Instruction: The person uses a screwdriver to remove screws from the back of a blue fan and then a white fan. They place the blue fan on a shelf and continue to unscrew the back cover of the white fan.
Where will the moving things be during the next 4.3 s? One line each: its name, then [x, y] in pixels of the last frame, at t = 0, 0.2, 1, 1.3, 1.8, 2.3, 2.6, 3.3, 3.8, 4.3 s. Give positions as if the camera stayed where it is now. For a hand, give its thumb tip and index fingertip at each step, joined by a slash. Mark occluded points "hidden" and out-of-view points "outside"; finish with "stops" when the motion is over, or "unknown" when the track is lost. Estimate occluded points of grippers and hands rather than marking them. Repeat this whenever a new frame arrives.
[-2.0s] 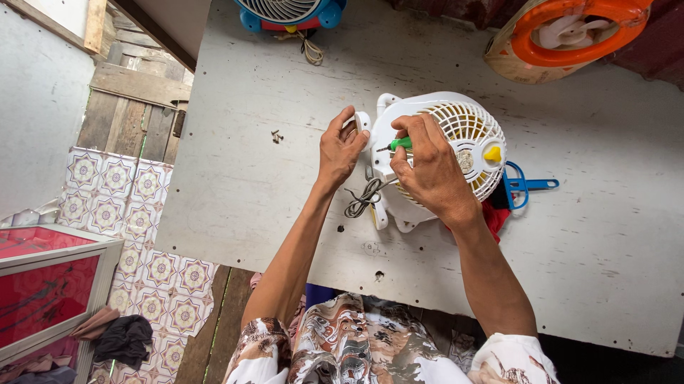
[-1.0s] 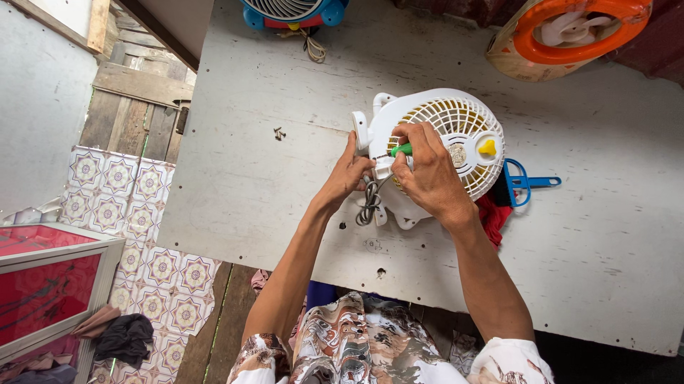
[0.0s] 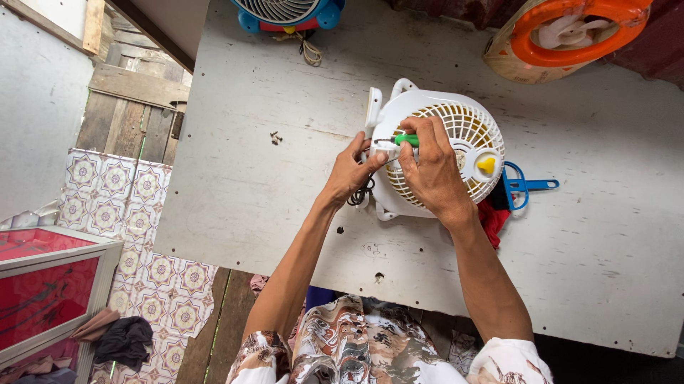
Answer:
green-handled screwdriver: [403, 140] [404, 140] [413, 148] [414, 149] [402, 150] [408, 148] [405, 146] [405, 146] [413, 143] [402, 142]
left hand: [384, 158]/[362, 132] [393, 162]/[379, 139] [410, 176]/[375, 127] [409, 177]/[372, 125] [408, 173]/[371, 132] stops
right hand: [402, 145]/[403, 125] [403, 144]/[403, 123] [412, 152]/[415, 129] [412, 155]/[419, 135] [398, 162]/[401, 139] [399, 156]/[411, 127] [401, 154]/[404, 122] [398, 151]/[401, 117] [400, 150]/[410, 115] [395, 147]/[405, 102]

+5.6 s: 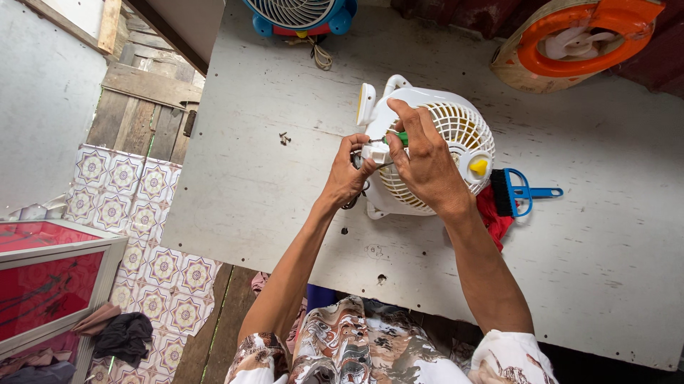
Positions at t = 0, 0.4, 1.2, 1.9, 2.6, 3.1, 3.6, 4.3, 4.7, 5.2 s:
white fan with yellow knob: [430, 150] [426, 146] [425, 147] [425, 148] [409, 157] stops
green-handled screwdriver: [400, 138] [389, 127] [384, 128] [382, 123] [319, 126] [285, 137] [289, 146] [351, 174] [368, 215] [375, 230]
left hand: [373, 165]/[366, 138] [361, 135]/[364, 136] [355, 135]/[364, 139] [355, 135]/[362, 135] [306, 140]/[308, 132] [278, 154]/[279, 141] [283, 158]/[286, 142] [337, 176]/[342, 166] [352, 213]/[355, 203] [358, 231]/[354, 219]
right hand: [387, 138]/[389, 101] [383, 132]/[386, 85] [376, 130]/[376, 100] [385, 126]/[379, 92] [320, 132]/[309, 101] [284, 141]/[276, 120] [286, 150]/[284, 130] [348, 175]/[350, 144] [366, 215]/[364, 187] [369, 230]/[366, 203]

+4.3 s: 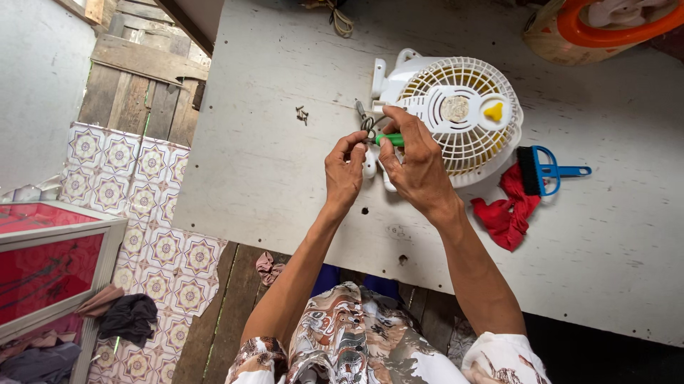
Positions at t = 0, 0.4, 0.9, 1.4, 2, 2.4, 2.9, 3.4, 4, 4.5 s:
green-handled screwdriver: [386, 140] [404, 183] [409, 200] [408, 206] [405, 211] [399, 206] [400, 205] [401, 210] stops
left hand: [362, 145]/[366, 135] [377, 185]/[380, 174] [382, 203]/[378, 191] stops
right hand: [382, 141]/[386, 107] [401, 184]/[402, 153] [402, 200]/[401, 171] [401, 206]/[400, 178] [390, 208]/[395, 187] [387, 208]/[388, 184] [389, 206]/[393, 191] [391, 215]/[390, 192] [389, 211]/[392, 189] [389, 217]/[384, 190]

